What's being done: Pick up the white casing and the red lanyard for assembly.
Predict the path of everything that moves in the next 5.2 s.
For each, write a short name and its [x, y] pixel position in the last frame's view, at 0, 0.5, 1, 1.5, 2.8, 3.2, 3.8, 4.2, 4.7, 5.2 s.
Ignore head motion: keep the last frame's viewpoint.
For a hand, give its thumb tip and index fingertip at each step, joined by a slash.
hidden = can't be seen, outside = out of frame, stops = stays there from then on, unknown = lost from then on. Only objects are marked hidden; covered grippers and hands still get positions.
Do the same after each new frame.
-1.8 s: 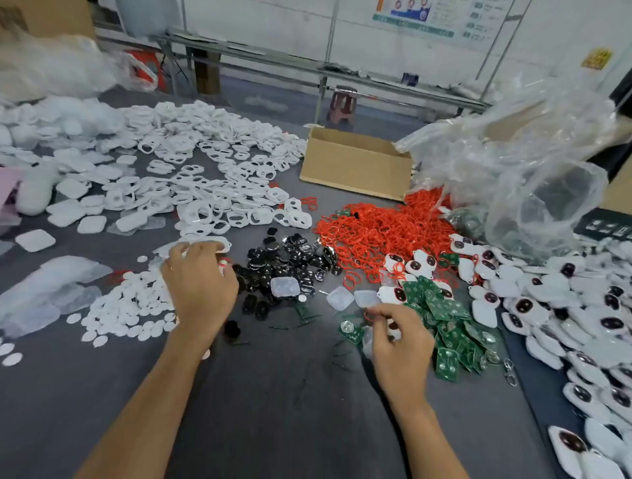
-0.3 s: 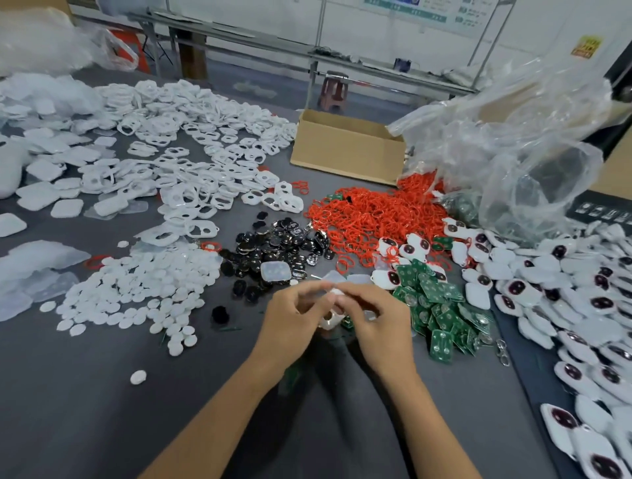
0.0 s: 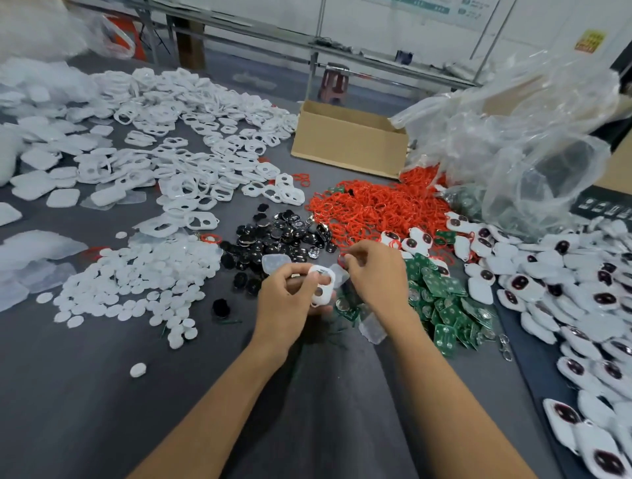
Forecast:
white casing with cutouts: [321, 285] [320, 290] [324, 297] [319, 292] [337, 293] [337, 295] [335, 298] [333, 298] [337, 290] [339, 293]
red ring: hidden [344, 264] [344, 288] [341, 286] stops
left hand: [320, 274]/[321, 272] [321, 277]/[332, 269] [339, 283]/[341, 283] [334, 280]/[337, 280] [332, 280]/[343, 273] [332, 278]/[350, 280] [335, 284]/[349, 286] [332, 281]/[345, 281] [337, 282]/[347, 274] [337, 284]/[348, 275]
right hand: [347, 254]/[346, 254] [349, 262]/[341, 264] [349, 286]/[335, 281] [346, 287]/[335, 281] [343, 287]/[338, 271] [344, 292]/[336, 272] [337, 298]/[340, 273] [336, 296]/[336, 271] [346, 283]/[334, 269] [345, 282]/[333, 281]

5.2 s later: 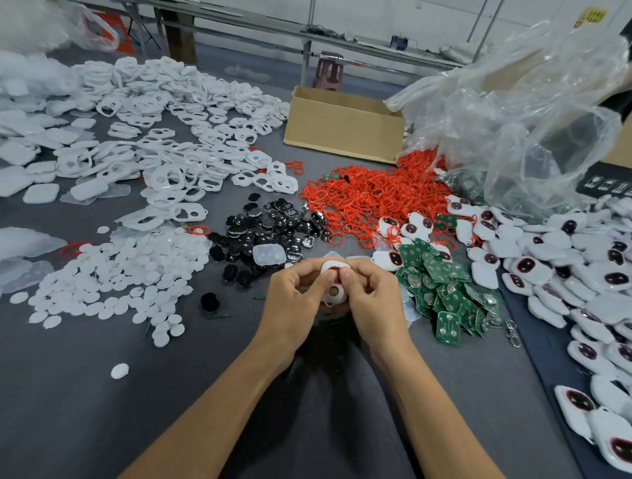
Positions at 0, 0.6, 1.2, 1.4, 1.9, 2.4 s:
white casing with cutouts: [335, 282] [341, 299] [340, 293] [336, 290] [331, 274] [343, 281]
red ring: [335, 274] [344, 291] [344, 287] [338, 283] [331, 267] [344, 274]
black lens: hidden hidden [322, 250] [348, 250] [332, 267] [344, 274]
left hand: [333, 273]/[344, 263] [330, 276]/[335, 293] [325, 284]/[340, 284] [329, 276]/[344, 277] [323, 261]/[340, 256] [336, 271]/[342, 261]
right hand: [341, 270]/[329, 269] [307, 263]/[294, 257] [334, 252]/[314, 241] [352, 256]/[342, 240] [346, 267]/[349, 260] [348, 272]/[349, 264]

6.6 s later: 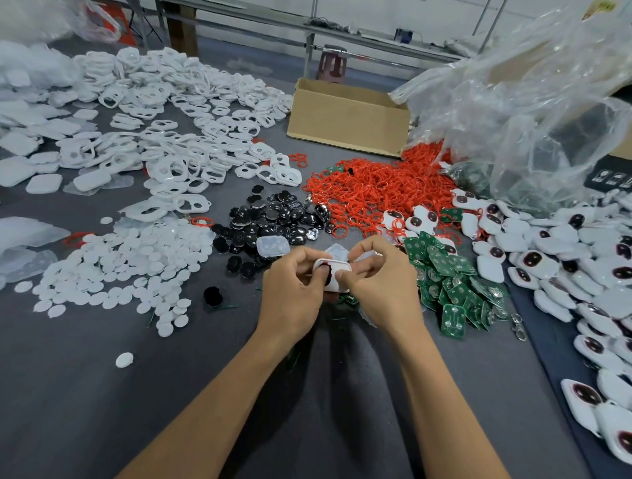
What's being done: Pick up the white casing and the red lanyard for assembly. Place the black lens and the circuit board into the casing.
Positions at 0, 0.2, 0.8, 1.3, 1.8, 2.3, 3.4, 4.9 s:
white casing with cutouts: [333, 274] [333, 270] [319, 266] [309, 261] [325, 271] [338, 271] [332, 268] [337, 278]
black lens: [325, 274] [324, 267] [308, 264] [299, 259] [314, 267] hidden [323, 266] [327, 275]
translucent plastic insert: hidden hidden [375, 310] [375, 310] [365, 266] [342, 265] [333, 268] [338, 278]
right hand: [339, 274]/[347, 263] [343, 272]/[341, 254] [396, 248]/[384, 239] [380, 308]/[376, 296] [373, 266]/[366, 253] [351, 266]/[353, 252] [342, 265]/[339, 248] [440, 265]/[462, 253]

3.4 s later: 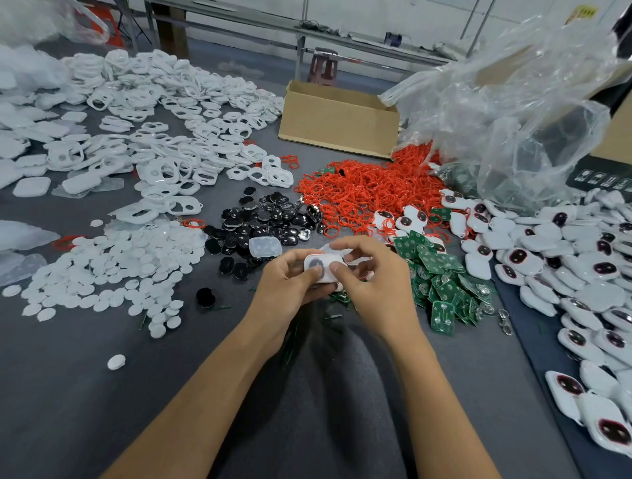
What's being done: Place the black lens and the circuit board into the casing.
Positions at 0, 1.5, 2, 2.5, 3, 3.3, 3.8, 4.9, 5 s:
green circuit board: hidden [435, 261] [421, 249] [356, 266] [341, 280] [385, 279] [400, 325] [415, 306] [396, 272]
right hand: [333, 265]/[330, 247] [429, 263]/[451, 252] [434, 249]/[425, 250] [368, 281]/[358, 255] [334, 287]/[343, 279] [372, 287]/[368, 275] [385, 335]/[390, 321] [394, 310]/[399, 305] [382, 284]/[387, 282]

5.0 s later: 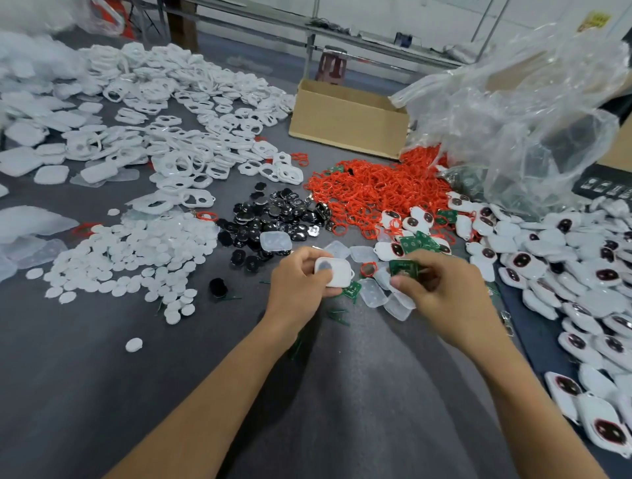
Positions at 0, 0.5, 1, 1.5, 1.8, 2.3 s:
green circuit board: [404, 270] [340, 261] [339, 271] stops
left hand: [328, 269]/[333, 261] [344, 283]/[337, 256] [347, 291]/[341, 258] stops
right hand: [389, 281]/[395, 279] [348, 260]/[332, 248] [345, 264]/[341, 259] [341, 271]/[344, 260] stops

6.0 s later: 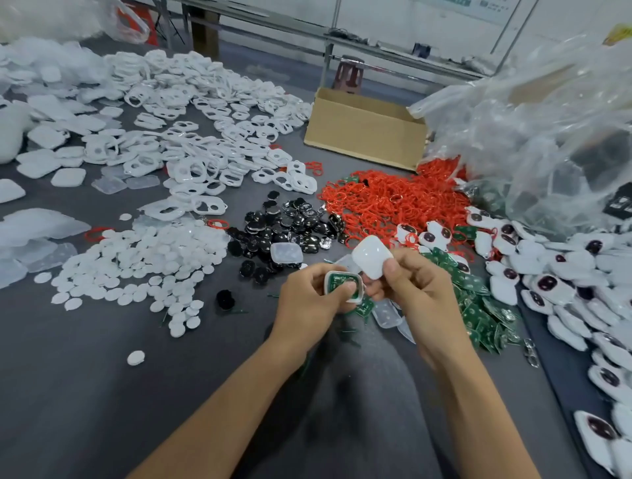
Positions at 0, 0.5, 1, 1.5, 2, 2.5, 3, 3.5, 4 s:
white back cover: [372, 257] [367, 267] [397, 267] [391, 268] [401, 292] [395, 296] [394, 299] [392, 299] [394, 287]
right hand: [382, 261]/[368, 266] [379, 267]/[365, 268] [376, 274]/[384, 260] [390, 266]/[383, 240] [399, 262]/[400, 290] [355, 291]/[360, 280] [357, 290]/[361, 279] [353, 291]/[359, 278] [366, 289]/[381, 250]

